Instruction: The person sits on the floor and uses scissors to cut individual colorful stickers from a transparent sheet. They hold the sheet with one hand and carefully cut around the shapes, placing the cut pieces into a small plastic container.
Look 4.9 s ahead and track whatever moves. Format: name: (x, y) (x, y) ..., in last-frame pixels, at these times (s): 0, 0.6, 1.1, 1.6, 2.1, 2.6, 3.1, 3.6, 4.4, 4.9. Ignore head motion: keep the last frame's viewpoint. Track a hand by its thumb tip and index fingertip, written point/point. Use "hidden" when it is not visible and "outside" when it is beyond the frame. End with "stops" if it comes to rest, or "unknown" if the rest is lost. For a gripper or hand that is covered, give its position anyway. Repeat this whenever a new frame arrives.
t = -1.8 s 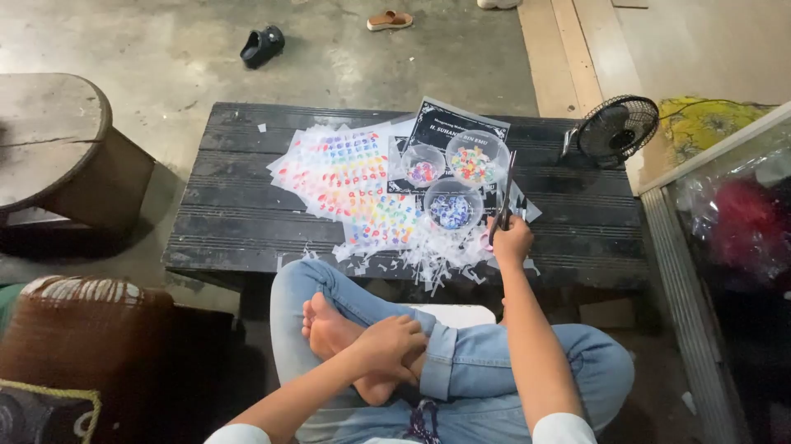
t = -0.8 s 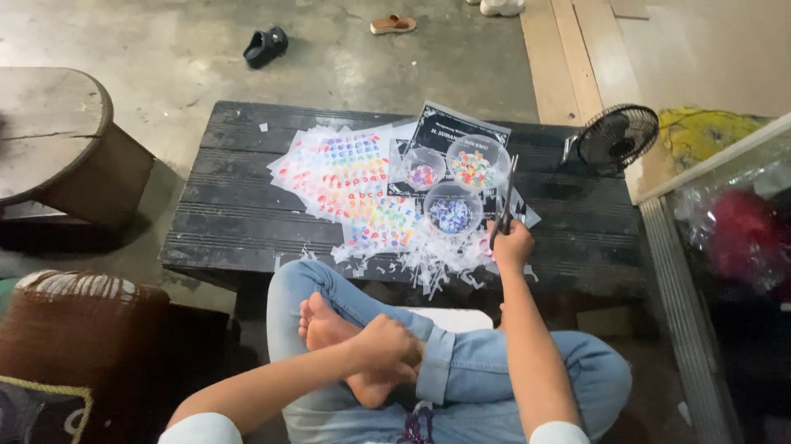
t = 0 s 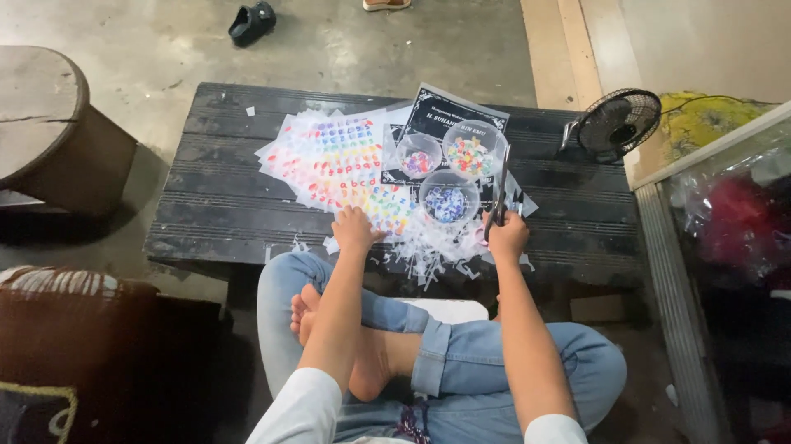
black-handled scissors: (499, 202) (501, 202) (497, 204) (471, 218) (428, 241) (433, 228) (433, 227) (424, 232) stops
clear sheet of colorful letter stickers: (382, 210) (383, 210) (385, 209) (376, 183) (390, 159) (413, 169) (409, 169) (398, 164) (408, 168) (408, 168)
left hand: (381, 231)/(358, 218) (378, 227)/(358, 219) (373, 223)/(364, 221) (384, 187)/(371, 180) (392, 191)/(382, 187) (410, 202)/(400, 198) (393, 189)/(399, 184) (399, 194)/(393, 185) (408, 195)/(401, 197) (407, 196)/(401, 196)
right hand: (489, 215)/(498, 217) (486, 215)/(497, 219) (486, 216)/(496, 217) (456, 212)/(459, 221) (416, 232)/(412, 249) (422, 228)/(422, 241) (421, 231)/(424, 245) (412, 238)/(416, 252) stops

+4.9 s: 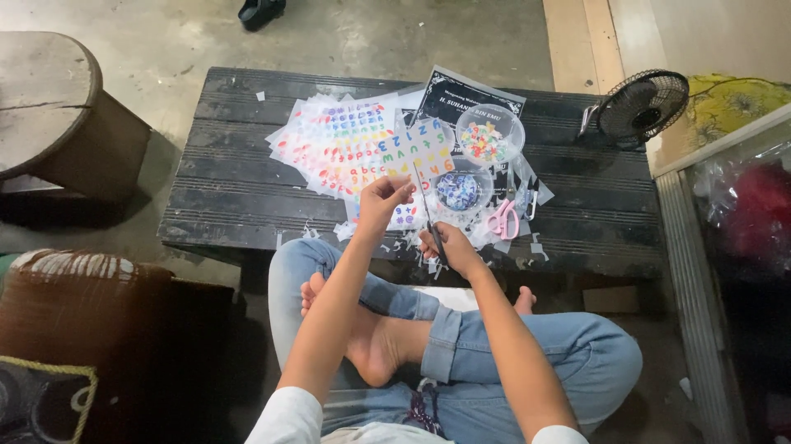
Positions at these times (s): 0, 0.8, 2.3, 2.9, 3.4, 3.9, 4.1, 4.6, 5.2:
clear sheet of colorful letter stickers: (414, 155) (413, 155) (421, 159) (434, 182) stops
left hand: (414, 186)/(408, 186) (412, 185)/(408, 183) (389, 172)/(380, 153) (409, 183)/(405, 165) stops
right hand: (418, 231)/(425, 244) (418, 232)/(428, 248) (425, 233)/(431, 248) (427, 235)/(433, 250) (426, 237)/(434, 252) (429, 238)/(436, 252) stops

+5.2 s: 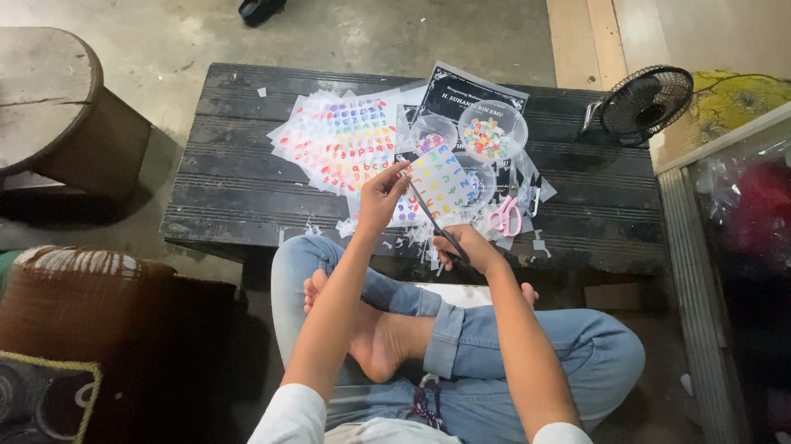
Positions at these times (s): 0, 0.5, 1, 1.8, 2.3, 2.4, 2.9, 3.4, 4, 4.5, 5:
black-handled scissors: (434, 223) (433, 222) (434, 222) (484, 203) (474, 204) (476, 206) (458, 210) (460, 212) (495, 202) (483, 201) (472, 208)
left hand: (407, 181)/(407, 163) (400, 174)/(410, 163) (399, 174)/(409, 165) (430, 199)/(417, 172) (442, 206)/(439, 202) (442, 207)/(436, 204) (439, 205)/(435, 204) (432, 196)/(429, 200) (445, 204)/(441, 206) (443, 206)/(437, 209) (441, 209)/(436, 209)
right hand: (429, 239)/(442, 252) (428, 239)/(440, 252) (429, 239)/(442, 253) (450, 210)/(461, 211) (448, 215)/(456, 213) (449, 214)/(461, 213) (456, 218)/(464, 217) (447, 218)/(455, 217) (470, 202)/(474, 209) (452, 209)/(462, 212) (452, 216)/(462, 212)

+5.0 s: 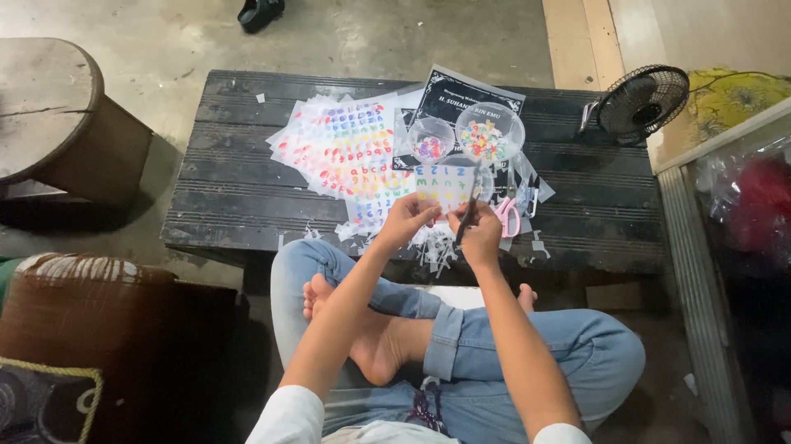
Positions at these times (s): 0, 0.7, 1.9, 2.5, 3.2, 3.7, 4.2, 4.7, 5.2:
black-handled scissors: (470, 208) (472, 207) (450, 218) (476, 209) (445, 215) (468, 208) (493, 200) stops
clear sheet of colorful letter stickers: (442, 190) (455, 191) (453, 190) (406, 171) (427, 239) (428, 228) stops
small cut-out letter sticker: hidden hidden hidden hidden hidden (441, 204) (425, 187) (441, 189) (454, 210)
left hand: (438, 211)/(434, 211) (440, 210)/(440, 208) (438, 209)/(429, 195) (403, 186)/(390, 187) (440, 213)/(443, 226) (435, 203)/(436, 207) (424, 191)/(422, 188) (435, 192)/(438, 190) (447, 211)/(448, 210)
right hand: (450, 218)/(460, 213) (444, 215)/(457, 216) (447, 217)/(456, 223) (461, 212)/(466, 214) (442, 224)/(452, 222) (444, 218)/(454, 214) (462, 206)/(474, 205) (459, 206)/(473, 205) (463, 213)/(473, 211)

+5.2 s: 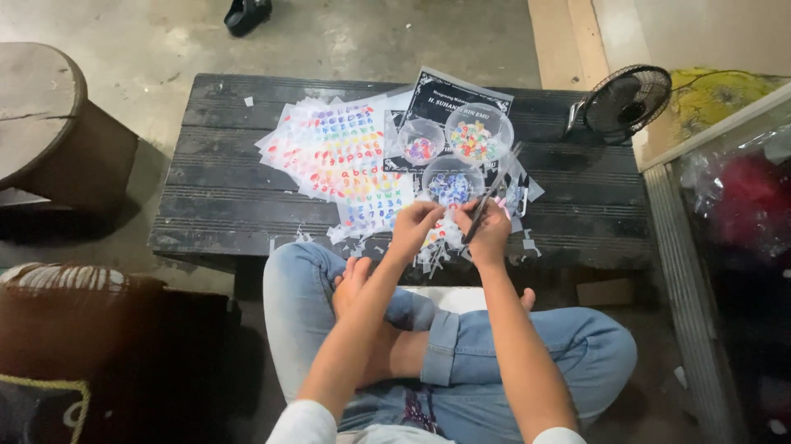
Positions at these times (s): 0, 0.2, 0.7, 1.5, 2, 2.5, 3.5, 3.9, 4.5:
black-handled scissors: (483, 203) (473, 204) (465, 218) (430, 232) stops
small cut-out letter sticker: (447, 210) (449, 212) (448, 219) (418, 198) stops
left hand: (440, 211)/(441, 210) (446, 217)/(447, 212) (445, 221)/(446, 219) (415, 198)/(416, 202) stops
right hand: (456, 213)/(466, 210) (452, 215)/(461, 211) (448, 225)/(455, 221) (415, 249)/(423, 253) (420, 239)/(430, 255) stops

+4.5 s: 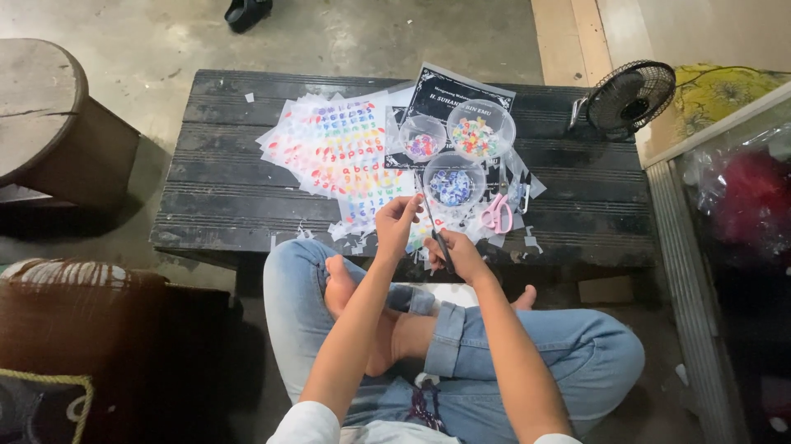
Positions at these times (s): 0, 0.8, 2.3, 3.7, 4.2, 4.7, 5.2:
small cut-out letter sticker: (420, 196) (419, 195) (406, 195) stops
left hand: (417, 199)/(421, 203) (416, 198)/(419, 202) (399, 192)/(408, 200) stops

